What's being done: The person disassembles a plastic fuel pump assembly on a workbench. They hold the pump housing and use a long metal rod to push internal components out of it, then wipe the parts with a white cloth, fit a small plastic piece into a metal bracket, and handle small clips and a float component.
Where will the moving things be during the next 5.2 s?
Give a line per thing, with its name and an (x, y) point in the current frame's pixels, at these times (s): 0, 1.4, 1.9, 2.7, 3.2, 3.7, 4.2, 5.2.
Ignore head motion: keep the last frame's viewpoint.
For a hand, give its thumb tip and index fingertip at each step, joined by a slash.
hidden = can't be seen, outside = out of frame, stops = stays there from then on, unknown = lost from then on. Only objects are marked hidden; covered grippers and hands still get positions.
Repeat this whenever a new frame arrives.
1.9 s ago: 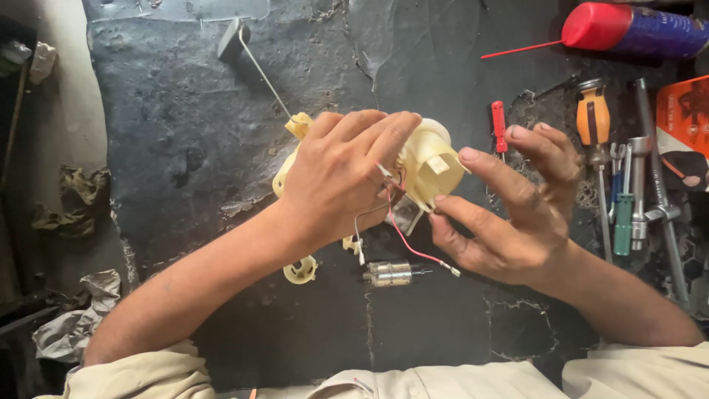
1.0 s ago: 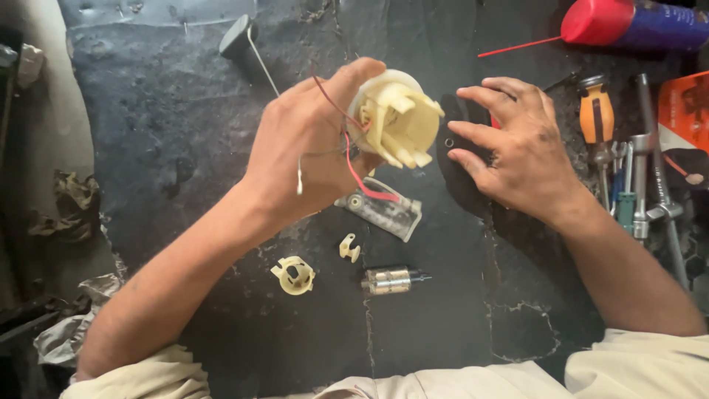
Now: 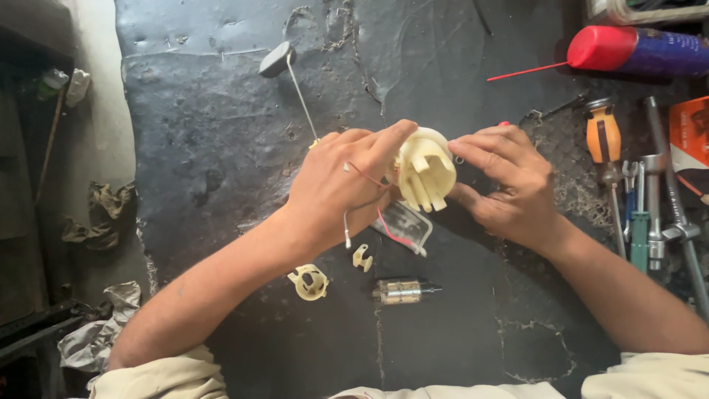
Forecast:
long screwdriver with orange handle: (612, 188) hidden hidden (555, 261) (551, 262) (542, 263) (545, 255) (534, 274)
left hand: (390, 183)/(408, 127) (403, 178)/(409, 134) (404, 195)/(402, 138) stops

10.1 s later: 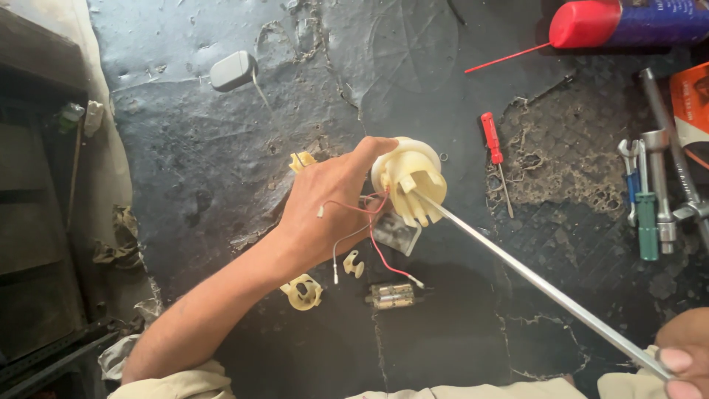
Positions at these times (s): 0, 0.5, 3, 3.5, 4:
cream plastic fuel pump housing with wires: (410, 181) (416, 174) (403, 176) (396, 174) (403, 166)
long screwdriver with orange handle: hidden (551, 281) hidden hidden (547, 258)
left hand: (393, 193)/(389, 142) (391, 201)/(393, 137) (381, 201)/(383, 137) (379, 203)/(375, 139) (385, 196)/(375, 132)

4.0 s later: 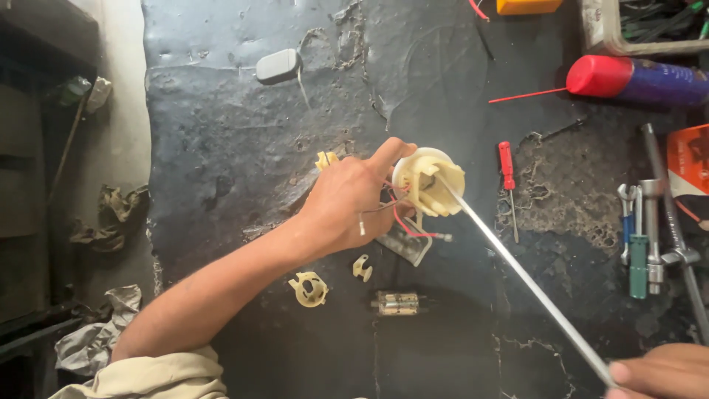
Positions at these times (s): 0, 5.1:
cream plastic fuel pump housing with wires: (429, 182) (472, 104)
left hand: (407, 208)/(408, 148) (431, 142)/(466, 108)

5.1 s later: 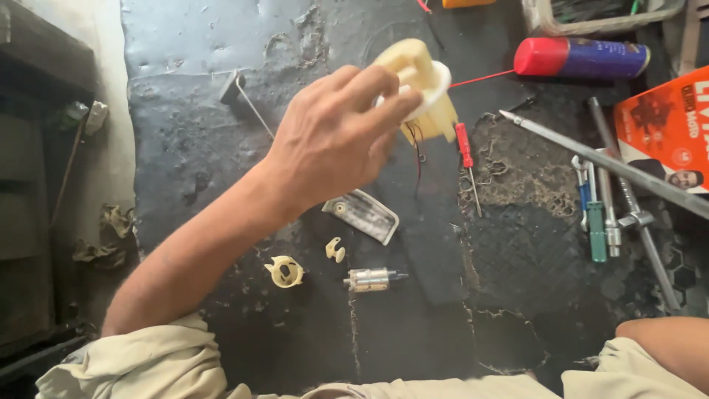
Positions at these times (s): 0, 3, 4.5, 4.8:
cream plastic fuel pump housing with wires: (419, 91) (414, 147) (411, 128) (408, 121)
long screwdriver with orange handle: hidden hidden (612, 258) (560, 270)
left hand: (390, 129)/(412, 94) (384, 144)/(400, 110) (380, 145)/(390, 97) (376, 132)/(387, 88)

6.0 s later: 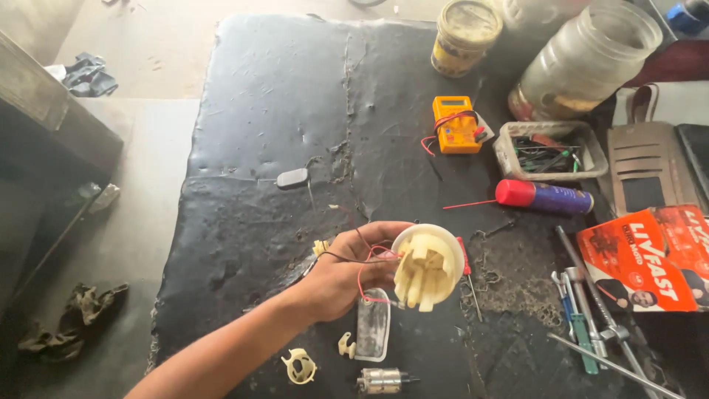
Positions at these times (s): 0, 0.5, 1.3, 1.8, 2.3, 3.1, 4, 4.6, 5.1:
cream plastic fuel pump housing with wires: (427, 265) (434, 270) (411, 268) (429, 290) (418, 295) (414, 289) (423, 283) (421, 294) (433, 311)
white cloth: hidden hidden hidden hidden outside (490, 362) (479, 388) outside outside
left hand: (397, 270)/(414, 233) (401, 262)/(418, 239) (397, 265)/(422, 242) (414, 252)/(445, 256) (404, 265)/(428, 261) (399, 267)/(421, 251) (405, 269)/(431, 253) (425, 306)/(436, 261) (439, 351)/(447, 288)

